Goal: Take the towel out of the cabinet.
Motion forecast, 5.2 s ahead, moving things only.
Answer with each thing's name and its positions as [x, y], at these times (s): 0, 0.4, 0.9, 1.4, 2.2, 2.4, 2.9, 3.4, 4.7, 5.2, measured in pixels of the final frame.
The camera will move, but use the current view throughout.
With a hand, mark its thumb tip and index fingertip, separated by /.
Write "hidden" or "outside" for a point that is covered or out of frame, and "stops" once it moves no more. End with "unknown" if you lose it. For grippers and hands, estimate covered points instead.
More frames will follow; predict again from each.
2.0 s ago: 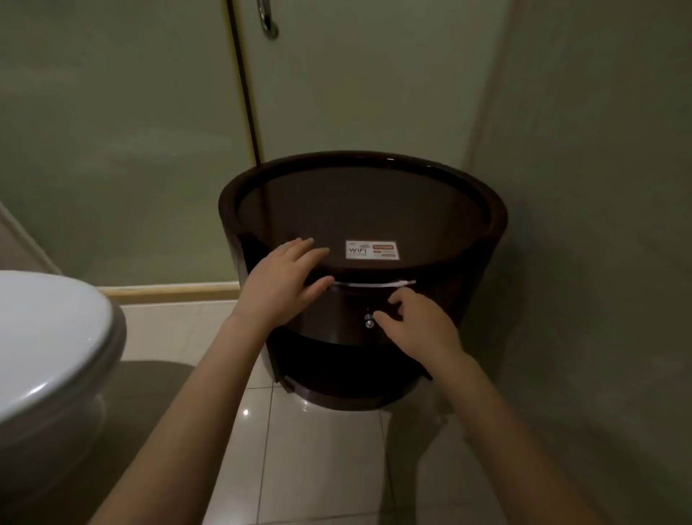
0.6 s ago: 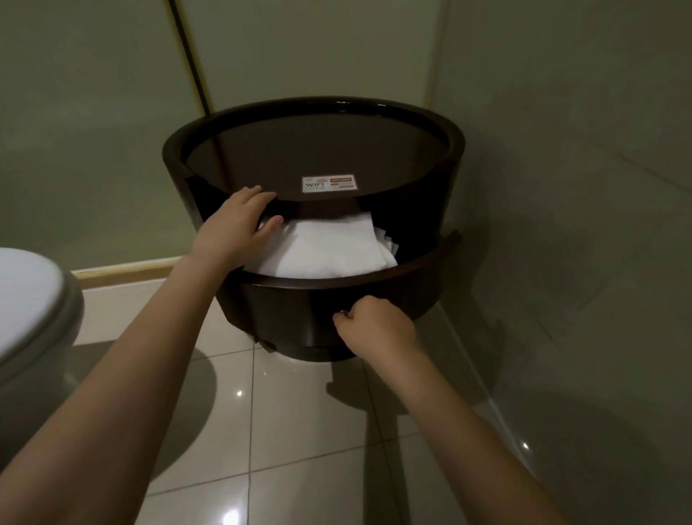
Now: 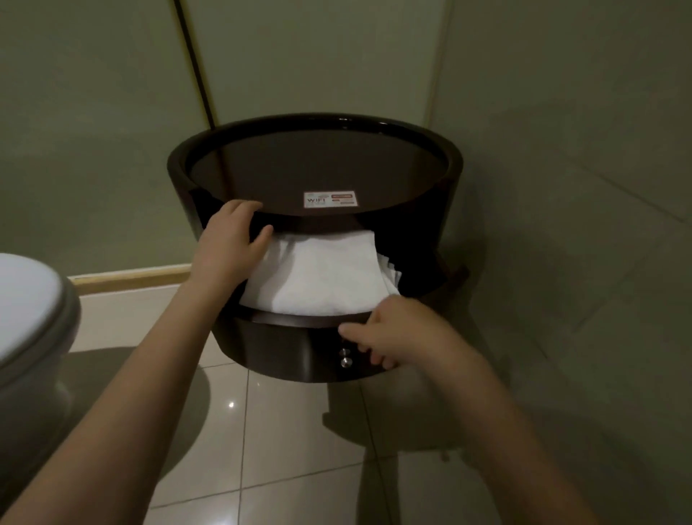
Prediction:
white hand towel: [322, 274] [324, 276] [324, 277] [325, 267] [323, 249] [313, 194] [304, 57] [315, 136] [315, 142] [315, 142]
folded white towels: [390, 276] [372, 286] [351, 297] [334, 306] [333, 296] [325, 268] [314, 159] [321, 198] [326, 194] [326, 194]
left hand: [268, 222]/[259, 206] [288, 261]/[272, 264] [298, 263]/[282, 287] [301, 241]/[290, 265] [238, 215]/[239, 224] [265, 171]/[269, 178] [252, 34]/[253, 22] [288, 127]/[281, 109] [259, 217]/[260, 202] [259, 216]/[257, 206]
right hand: [337, 325]/[362, 352] [340, 266]/[369, 264] [341, 270]/[354, 270] [348, 251]/[355, 259] [349, 229]/[343, 243] [354, 183]/[348, 199] [356, 62]/[335, 76] [341, 135]/[342, 131] [311, 292]/[327, 264] [316, 331]/[325, 291]

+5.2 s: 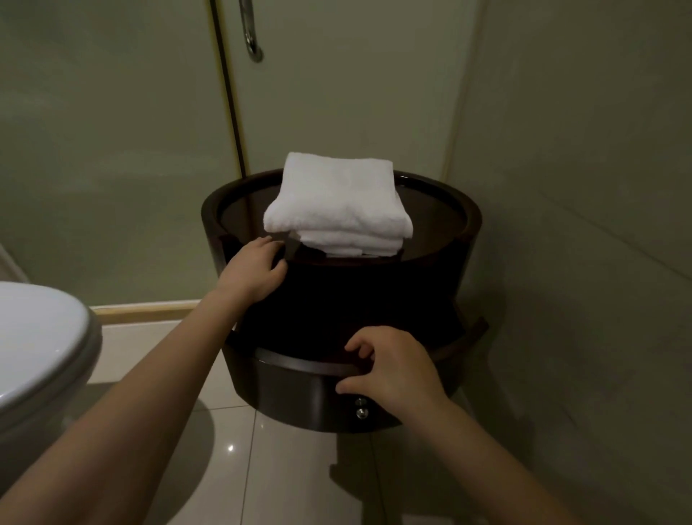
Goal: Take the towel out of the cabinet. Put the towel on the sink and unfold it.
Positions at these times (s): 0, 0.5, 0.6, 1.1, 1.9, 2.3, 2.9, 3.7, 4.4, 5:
dark wooden drawer with metal knob: [348, 376] [347, 337] [346, 329] [343, 317] [346, 324] [346, 324] [346, 324] [346, 324] hidden hidden
white hand towel: [338, 196] [338, 196] [338, 196] [338, 196] [341, 195] [342, 193] [349, 157] hidden hidden hidden
folded white towels: [346, 244] [346, 244] [346, 244] [346, 244] [347, 247] [344, 245] [352, 222] outside hidden hidden
left hand: [282, 262]/[280, 251] [282, 257]/[281, 241] [281, 256]/[280, 242] [278, 258]/[281, 239] [315, 183]/[317, 202] [314, 184]/[318, 197] [314, 146]/[320, 161] unknown
right hand: [333, 383]/[343, 341] [330, 329]/[354, 273] [330, 319]/[356, 268] [335, 297]/[353, 264] [369, 188]/[380, 211] [367, 186]/[360, 197] [383, 150]/[369, 162] unknown

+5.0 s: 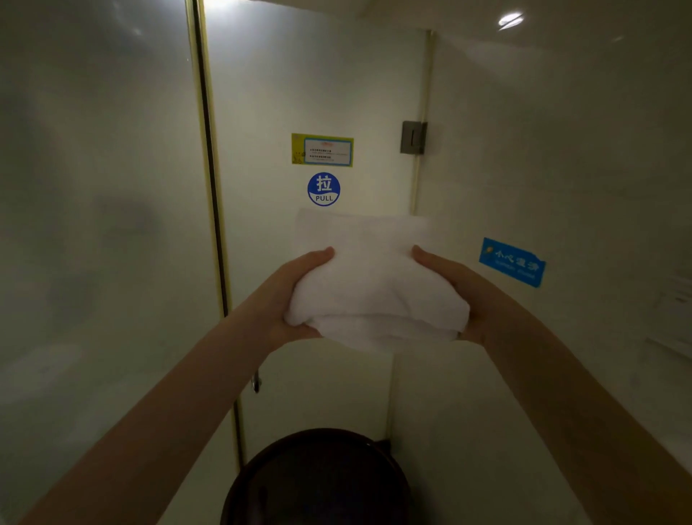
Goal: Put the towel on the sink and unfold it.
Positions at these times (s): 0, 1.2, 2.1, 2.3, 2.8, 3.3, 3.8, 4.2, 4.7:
white hand towel: [373, 274] [429, 241] outside outside hidden hidden hidden hidden hidden
folded white towels: [375, 334] [429, 292] outside outside hidden hidden hidden hidden hidden
left hand: [338, 258]/[347, 268] [398, 232]/[407, 235] unknown
right hand: [412, 252]/[389, 272] [462, 235]/[454, 243] unknown

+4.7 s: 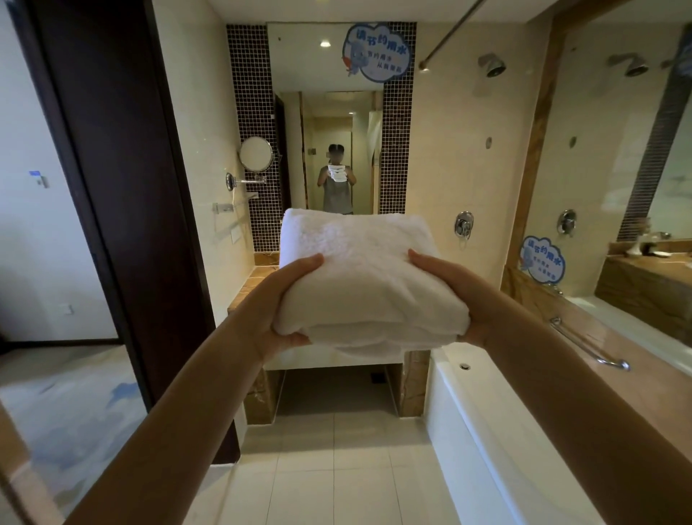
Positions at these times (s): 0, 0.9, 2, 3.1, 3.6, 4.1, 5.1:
white hand towel: [367, 272] [376, 238] [350, 215] [362, 198] [358, 191] [365, 189] [380, 197]
folded white towels: [373, 339] [383, 272] [350, 235] [363, 210] [357, 202] [363, 199] [377, 205]
left hand: [323, 263]/[323, 266] [353, 231]/[347, 239] [332, 208]/[330, 217] [349, 194]/[347, 200] [347, 187]/[348, 194] [354, 185]/[356, 191] [369, 193]/[370, 198]
right hand: [408, 256]/[389, 272] [403, 228]/[390, 243] [367, 208]/[359, 217] [375, 193]/[368, 200] [370, 188]/[365, 193] [376, 186]/[371, 190] [389, 193]/[388, 198]

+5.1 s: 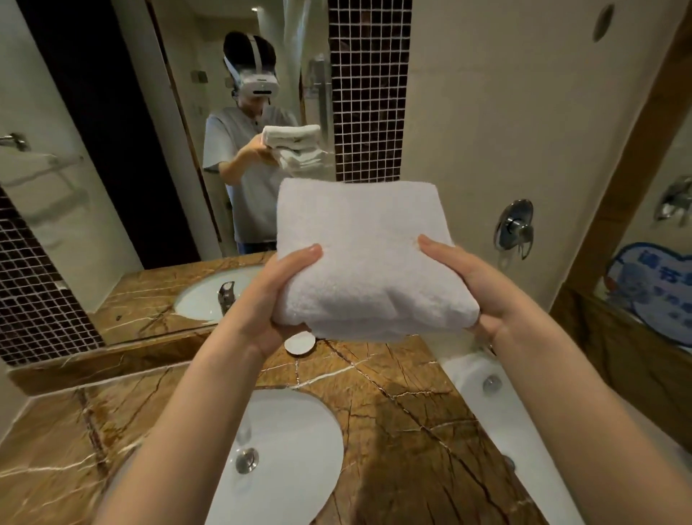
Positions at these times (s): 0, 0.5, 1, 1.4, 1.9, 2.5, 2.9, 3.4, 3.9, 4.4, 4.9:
white hand towel: [370, 254] [378, 277] [384, 313] [383, 341] [383, 352] [384, 362] [385, 364] [384, 363] [378, 326] [353, 340] [311, 457]
folded white towels: [373, 330] [374, 330] hidden hidden hidden hidden hidden hidden [384, 378] stops
left hand: [320, 252]/[322, 251] [340, 281]/[344, 274] [358, 317]/[351, 308] [363, 347]/[354, 336] [362, 362]/[356, 349] [365, 369]/[356, 359] [377, 345]/[365, 313] [385, 344]/[384, 335] [371, 296]/[366, 295] [312, 307]/[307, 307] [232, 429]/[223, 436]
right hand: [418, 243]/[399, 242] [414, 276]/[409, 269] [413, 315]/[409, 304] [407, 341]/[405, 330] [405, 352]/[405, 342] [404, 365]/[407, 354] [403, 365]/[410, 354] [403, 364]/[420, 348] [397, 370]/[397, 352] [388, 331]/[394, 332] [336, 416]/[350, 415]

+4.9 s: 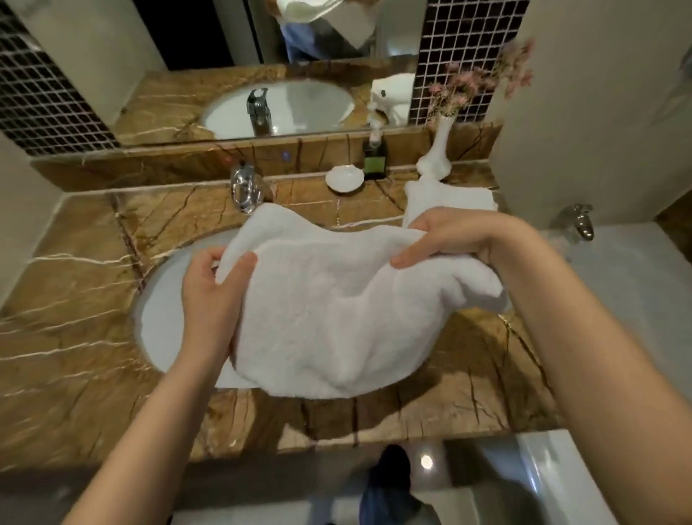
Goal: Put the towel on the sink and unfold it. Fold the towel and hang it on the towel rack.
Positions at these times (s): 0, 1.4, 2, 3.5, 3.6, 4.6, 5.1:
white hand towel: [346, 303] [294, 399] [294, 406] [263, 395] [245, 405] [229, 405] [226, 411]
left hand: [247, 253]/[237, 258] [286, 392]/[282, 366] [336, 366]/[324, 379] [180, 409]/[201, 378] [132, 414]/[154, 382] [150, 419]/[158, 382] [176, 416]/[190, 377]
right hand: [387, 262]/[406, 264] [338, 388]/[351, 351] [350, 378]/[358, 357] [300, 399]/[310, 375] [299, 401]/[311, 378] [211, 413]/[231, 378] [187, 424]/[205, 389]

